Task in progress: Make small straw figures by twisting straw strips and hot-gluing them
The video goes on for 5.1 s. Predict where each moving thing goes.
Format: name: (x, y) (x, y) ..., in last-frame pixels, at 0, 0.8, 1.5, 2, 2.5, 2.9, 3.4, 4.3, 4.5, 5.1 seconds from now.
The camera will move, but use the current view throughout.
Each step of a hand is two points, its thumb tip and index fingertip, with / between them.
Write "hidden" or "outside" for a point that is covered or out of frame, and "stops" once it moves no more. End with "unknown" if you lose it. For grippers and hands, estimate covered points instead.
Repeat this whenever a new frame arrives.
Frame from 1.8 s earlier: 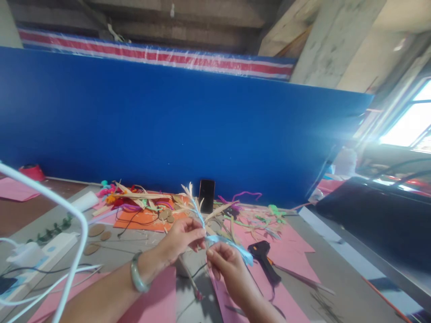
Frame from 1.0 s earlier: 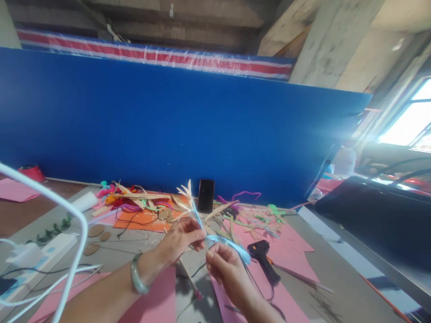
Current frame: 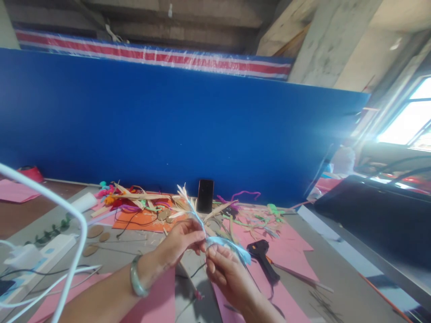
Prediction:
straw flower sprig with blue-wrapped stem: (191, 209) (200, 210) (214, 221) (217, 226) (216, 223) (214, 228) (207, 220) (194, 222) (192, 219) (196, 219)
light blue ribbon with spool: (232, 247) (232, 249) (231, 252) (235, 253) (240, 253) (243, 254) (244, 255) (235, 249) stops
left hand: (208, 232)/(202, 234) (210, 235)/(201, 234) (215, 244)/(205, 242) (217, 253)/(207, 248) (214, 247)/(204, 243) (211, 245)/(203, 241) (212, 241)/(203, 241) (212, 234)/(203, 243) (208, 233)/(203, 240) (208, 236)/(202, 240)
right hand: (208, 247)/(210, 258) (204, 249)/(203, 261) (214, 243)/(212, 235) (214, 242)/(213, 243) (211, 243)/(210, 245) (208, 247)/(208, 251) (207, 247)/(208, 251) (216, 254)/(214, 254) (211, 268)/(200, 261) (202, 270)/(197, 262)

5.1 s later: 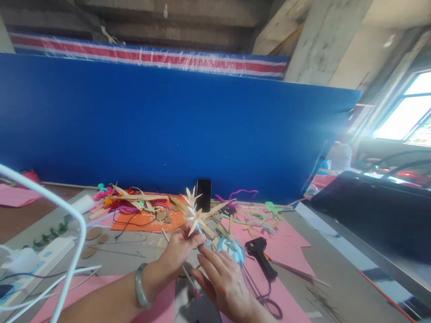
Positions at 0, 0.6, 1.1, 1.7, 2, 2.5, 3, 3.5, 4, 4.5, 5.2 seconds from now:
straw flower sprig with blue-wrapped stem: (194, 218) (195, 222) (200, 225) (196, 223) (196, 222) (195, 222) (194, 223) (195, 225) (199, 230) (204, 227) (218, 226)
light blue ribbon with spool: (231, 249) (234, 254) (248, 265) (248, 265) (241, 254) (236, 250) (235, 249) (237, 251) (236, 252) (234, 251) (226, 254)
left hand: (206, 234)/(200, 239) (209, 240)/(208, 243) (210, 242)/(207, 246) (209, 232)/(197, 242) (205, 230)/(202, 239) (202, 231)/(200, 238) unknown
right hand: (200, 268)/(195, 260) (209, 246)/(212, 249) (211, 249)/(211, 256) (213, 247)/(214, 258) (211, 247)/(214, 259) (207, 247)/(209, 259) (204, 247)/(204, 255) (205, 246)/(207, 245) (208, 248)/(205, 253) (204, 250)/(203, 258) (209, 243)/(207, 249)

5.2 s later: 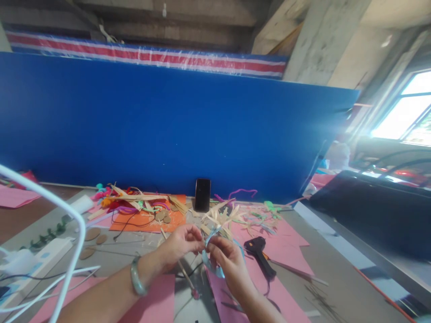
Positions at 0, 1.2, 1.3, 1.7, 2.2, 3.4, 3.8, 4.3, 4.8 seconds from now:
straw flower sprig with blue-wrapped stem: (217, 226) (211, 234) (211, 234) (212, 233) (213, 234) (213, 230) (213, 228) (211, 227) (213, 223)
light blue ribbon with spool: (226, 254) (232, 252) (232, 252) (232, 255) (240, 254) (233, 254) (230, 255) (216, 253) (214, 256)
left hand: (210, 247)/(200, 239) (204, 239)/(200, 239) (205, 240)/(201, 239) (206, 236)/(201, 237) (210, 241)/(205, 242) (200, 223)/(198, 222) (201, 235)/(203, 226) (205, 234)/(200, 221) (214, 243)/(207, 244)
right hand: (208, 243)/(207, 248) (203, 245)/(205, 259) (205, 243)/(206, 255) (207, 241)/(208, 253) (206, 242)/(210, 261) (207, 243)/(213, 255) (209, 240)/(215, 253) (214, 235)/(217, 244) (210, 240)/(212, 248)

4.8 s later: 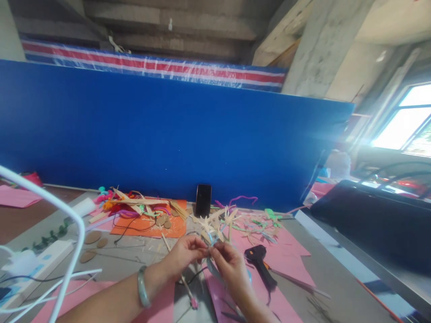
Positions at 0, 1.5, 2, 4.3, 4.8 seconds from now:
straw flower sprig with blue-wrapped stem: (213, 230) (211, 241) (212, 241) (218, 251) (216, 244)
light blue ribbon with spool: (214, 264) (212, 270) (212, 270) (221, 278) hidden
left hand: (214, 250)/(207, 251) (213, 250)/(213, 258) (213, 251)/(213, 255) (216, 258)/(212, 264) (212, 249)/(206, 250)

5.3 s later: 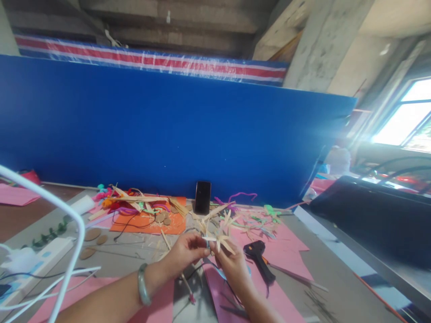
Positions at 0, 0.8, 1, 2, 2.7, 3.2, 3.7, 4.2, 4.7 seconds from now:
straw flower sprig with blue-wrapped stem: (213, 240) (211, 241) (211, 240) (211, 231) (207, 222) (205, 221) (207, 221) (203, 217) (201, 215)
light blue ribbon with spool: hidden (219, 268) (219, 268) (218, 260) (240, 258) stops
left hand: (213, 250)/(211, 248) (217, 258)/(209, 257) (216, 252)/(205, 254) (212, 248)/(208, 255) (209, 240)/(205, 245) (205, 240)/(202, 247) (209, 243)/(202, 246) (205, 238)/(200, 241) (204, 240)/(202, 242)
right hand: (210, 240)/(217, 255) (215, 241)/(221, 254) (212, 242)/(217, 248) (214, 241)/(216, 249) (206, 248)/(207, 256) (207, 246)/(208, 255) (205, 246)/(208, 251) (206, 247)/(208, 251) (203, 248)/(206, 255)

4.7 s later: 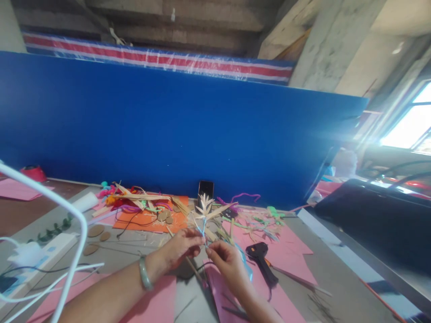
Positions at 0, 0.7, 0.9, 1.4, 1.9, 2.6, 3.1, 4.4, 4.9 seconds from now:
straw flower sprig with blue-wrapped stem: (204, 215) (207, 219) (208, 223) (208, 225) (208, 222) (213, 216) (228, 206) (302, 251) (293, 252)
light blue ribbon with spool: (244, 260) (243, 259) (242, 259) (241, 258) (242, 258) (246, 266) (230, 260) (234, 264) (234, 264)
left hand: (206, 240)/(204, 242) (211, 242)/(205, 246) (209, 244)/(204, 251) (206, 244)/(205, 252) (206, 243)/(204, 247) (211, 246)/(207, 239) (205, 299)/(193, 293) outside (212, 268)/(192, 276)
right hand: (206, 248)/(208, 255) (207, 245)/(207, 254) (209, 246)/(209, 254) (210, 245)/(209, 253) (208, 248)/(206, 250) (210, 244)/(211, 249) (223, 234)/(226, 240) (290, 256)/(299, 270) unknown

